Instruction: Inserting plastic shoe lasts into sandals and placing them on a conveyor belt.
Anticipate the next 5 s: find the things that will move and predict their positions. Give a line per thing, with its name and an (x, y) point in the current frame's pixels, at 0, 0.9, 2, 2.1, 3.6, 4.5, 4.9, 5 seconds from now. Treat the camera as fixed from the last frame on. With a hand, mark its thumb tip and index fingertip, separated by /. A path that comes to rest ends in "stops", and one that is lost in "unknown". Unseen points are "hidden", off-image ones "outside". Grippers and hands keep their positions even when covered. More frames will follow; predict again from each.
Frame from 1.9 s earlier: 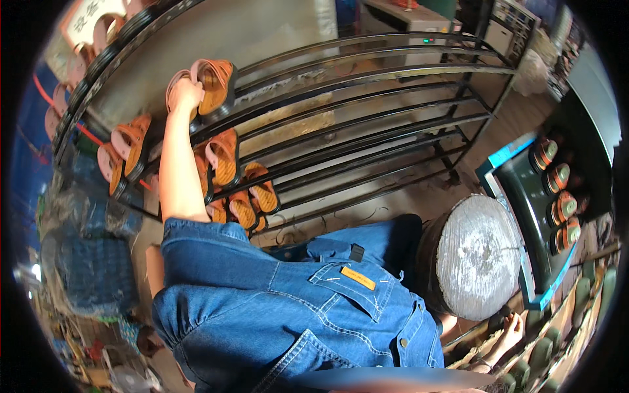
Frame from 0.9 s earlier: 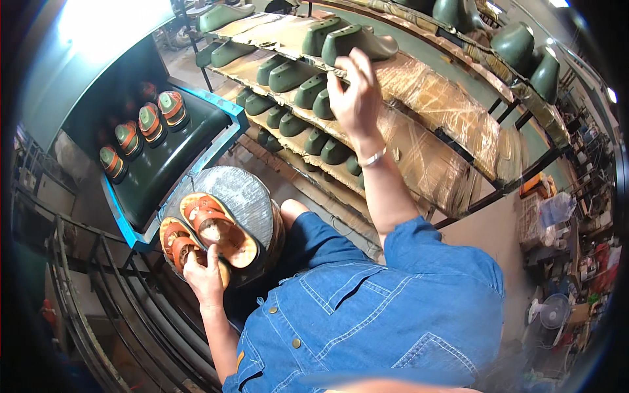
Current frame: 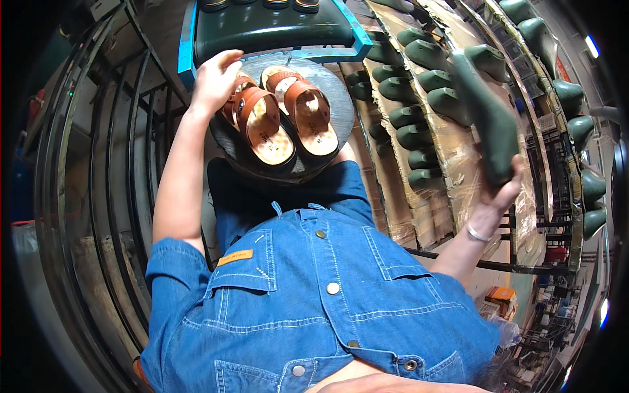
brown leather sandal: (303, 110) (295, 98) (299, 92) (299, 92) (299, 92) (298, 57) (259, 2) outside
brown leather sandal: (258, 120) (258, 120) (258, 120) (258, 120) (235, 109) (258, 66) (233, 11) (242, 7)
green plastic shoe last: (488, 116) (311, 105) (319, 105) (319, 105) (319, 105) (309, 65) (270, 2) outside
green plastic shoe last: (485, 62) (485, 62) (503, 70) (499, 66) (254, 111) (272, 74) (246, 10) (249, 3)
left hand: (237, 63)/(239, 53) (264, 70)/(275, 60) (312, 149)/(314, 134) (308, 148)/(310, 133) (292, 153)/(275, 128) (281, 122)/(274, 106) (191, 157)/(179, 142) (138, 185)/(125, 174)
right hand: (520, 158)/(504, 139) (319, 131)/(336, 93) (471, 38)/(506, 62) (468, 36)/(504, 60) (283, 124)/(277, 101) (282, 116)/(302, 92) (257, 29)/(266, 21) (261, 21)/(268, 11)

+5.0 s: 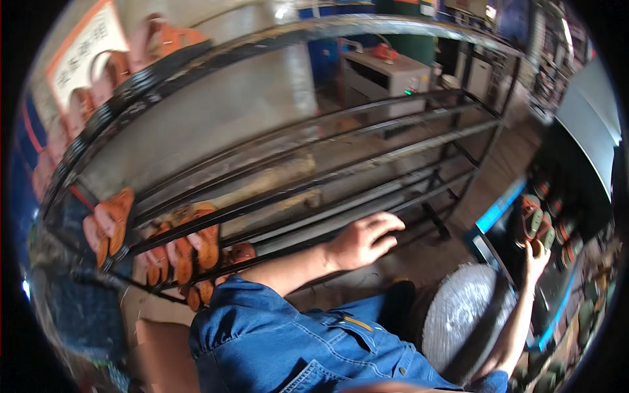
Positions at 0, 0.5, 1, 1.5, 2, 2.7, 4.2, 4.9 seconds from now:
brown leather sandal: (529, 218) (523, 203) stops
green plastic shoe last: (547, 234) (542, 215) stops
green plastic shoe last: (534, 220) (531, 201) stops
brown leather sandal: (169, 44) (169, 44) (330, 38) (468, 272) (488, 334) (483, 335) (496, 329) (492, 331)
brown leather sandal: (113, 77) (95, 82) outside (470, 251) (475, 302) (480, 312) stops
left hand: (391, 242)/(397, 229) (122, 57)/(106, 78) (274, 23)/(263, 12) (464, 258)/(468, 246) (462, 334)/(475, 326) (503, 280)/(512, 271) (468, 369)/(485, 353) (462, 357)/(471, 352)
right hand: (525, 241)/(534, 238) (510, 281)/(512, 278) (523, 351)/(524, 348) unknown

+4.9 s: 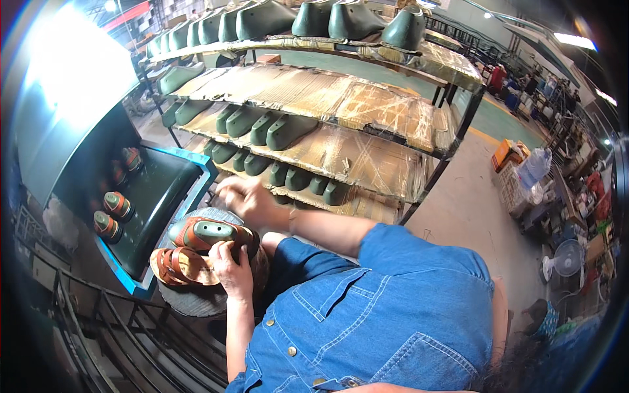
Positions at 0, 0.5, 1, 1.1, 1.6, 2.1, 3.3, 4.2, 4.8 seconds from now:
brown leather sandal: (204, 235) (204, 235) (204, 235) (204, 235) (204, 235) (204, 235) (182, 205) (151, 168) (151, 168)
brown leather sandal: (187, 266) (187, 266) (193, 260) (196, 259) (195, 256) (180, 271) (174, 228) (135, 184) (135, 184)
green plastic shoe last: (212, 231) (212, 231) (212, 231) (212, 231) (212, 231) (212, 231) (192, 204) (145, 157) (145, 157)
green plastic shoe last: (403, 29) (405, 30) (417, 7) (362, 34) (228, 256) (200, 263) (185, 223) (129, 173) (129, 173)
left hand: (240, 250)/(230, 245) (220, 260)/(214, 255) (153, 258)/(149, 254) (149, 250)/(141, 247) (155, 250)/(155, 245) (214, 276)/(187, 269) (199, 251)/(169, 235) outside outside
right hand: (227, 195)/(221, 190) (386, 26)/(427, 7) (475, 26)/(439, 15) (427, 50)/(388, 43) (237, 262)/(222, 229) (201, 263)/(186, 250) (201, 239)/(201, 219) (183, 193)/(182, 189) (242, 169)/(242, 168)

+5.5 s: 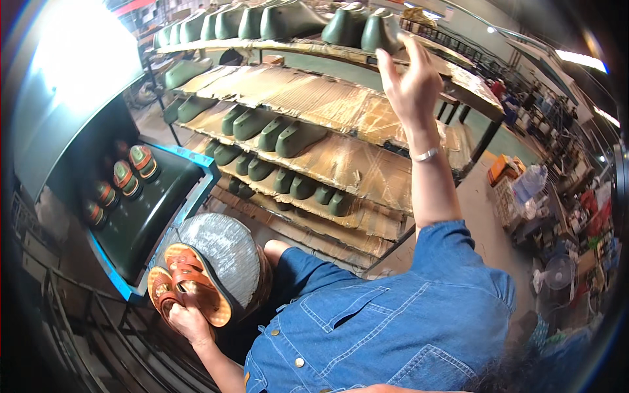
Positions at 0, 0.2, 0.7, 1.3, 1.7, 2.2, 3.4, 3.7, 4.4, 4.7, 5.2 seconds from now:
brown leather sandal: (199, 283) (209, 270) (209, 261) (219, 245) (213, 240) (202, 248) (184, 230) (197, 233) (215, 232) (210, 231) (211, 241)
brown leather sandal: (165, 295) (176, 286) (195, 285) stops
green plastic shoe last: (381, 31) (379, 32) (425, 21) (275, 247) (229, 240) (227, 244) (239, 253) (292, 255) (420, 34) hidden hidden
left hand: (181, 292)/(178, 300) (204, 285)/(190, 279) (154, 273)/(152, 263) (177, 243)/(172, 232) (181, 248)/(180, 235) (162, 236)/(161, 228) (159, 217)/(151, 210) (154, 223)/(150, 218) (173, 228)/(169, 219) (169, 224)/(170, 215) (162, 234)/(163, 224)
right hand: (380, 52)/(402, 37) (357, 33)/(402, 18) (454, 21)/(440, 23) (304, 240)/(289, 216) (248, 259)/(232, 215) (240, 214)/(226, 206) (271, 275)/(256, 243) (343, 240)/(311, 232) (445, 26)/(449, 20) (399, 53)/(398, 45) (322, 210)/(327, 204)

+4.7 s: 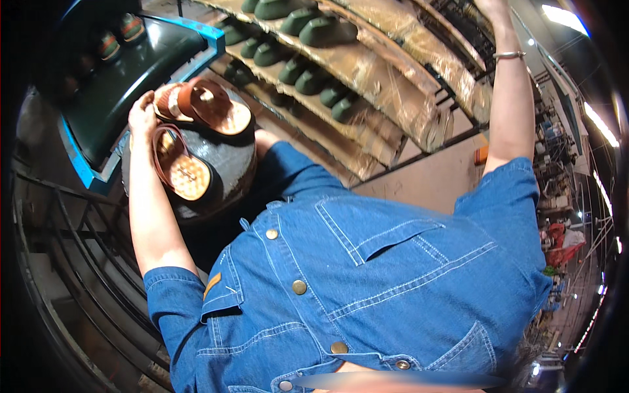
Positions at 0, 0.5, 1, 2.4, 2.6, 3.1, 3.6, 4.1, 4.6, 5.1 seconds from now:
green plastic shoe last: (345, 108) (345, 108) (352, 121) (220, 110) (225, 113) (211, 100) stops
left hand: (154, 98)/(158, 88) (144, 108)/(147, 97) (145, 113)/(142, 105) (161, 88)/(155, 80) (218, 104)/(195, 92) (240, 122)/(218, 115) (237, 125)/(217, 119) (234, 126)/(227, 120) (231, 126)/(222, 123) (196, 181)/(191, 177)
right hand: (471, 4)/outside (339, 107)/(344, 104) (348, 115)/(350, 116) (241, 98)/(232, 82) (228, 74)/(208, 75) (239, 70)/(219, 89) (227, 73)/(214, 90) (241, 73)/(227, 96) (233, 71)/(217, 97) (325, 94)/(335, 94)

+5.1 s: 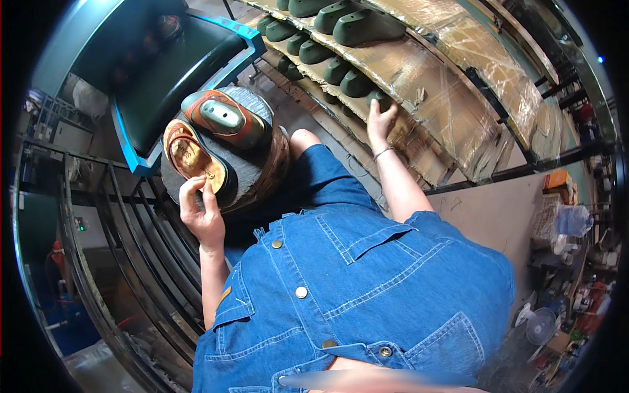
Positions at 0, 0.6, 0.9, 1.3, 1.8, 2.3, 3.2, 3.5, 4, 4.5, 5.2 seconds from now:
brown leather sandal: (224, 119) (224, 119) (224, 119) (224, 119) (224, 119) (224, 119) (179, 87) (153, 75) (138, 74) stops
brown leather sandal: (194, 157) (194, 157) (203, 152) (203, 159) (170, 177) (170, 176) (156, 117) (137, 99) (116, 104) stops
green plastic shoe last: (222, 115) (222, 115) (222, 115) (222, 115) (222, 115) (222, 115) (185, 86) (158, 72) (135, 68) stops
green plastic shoe last: (379, 100) (377, 120) (281, 174) (192, 172) (186, 174) (186, 171) (169, 112) (147, 90) (114, 96) stops
left hand: (208, 185)/(203, 181) (151, 168)/(147, 165) (168, 120)/(169, 113) (169, 138)/(171, 134) (222, 183)/(197, 174) (230, 183)/(211, 182) (201, 154)/(173, 138) (165, 241)/(151, 234) (192, 306)/(194, 316) (162, 259)/(165, 269) (236, 299)/(249, 315)
right hand: (367, 96)/(380, 96) (409, 136)/(390, 126) (351, 146)/(327, 117) (217, 173)/(200, 157) (204, 151)/(192, 145) (206, 142)/(204, 155) (198, 128)/(201, 102) (163, 102)/(169, 85) (213, 112)/(208, 106) (252, 133)/(247, 128) (249, 128)/(247, 126)

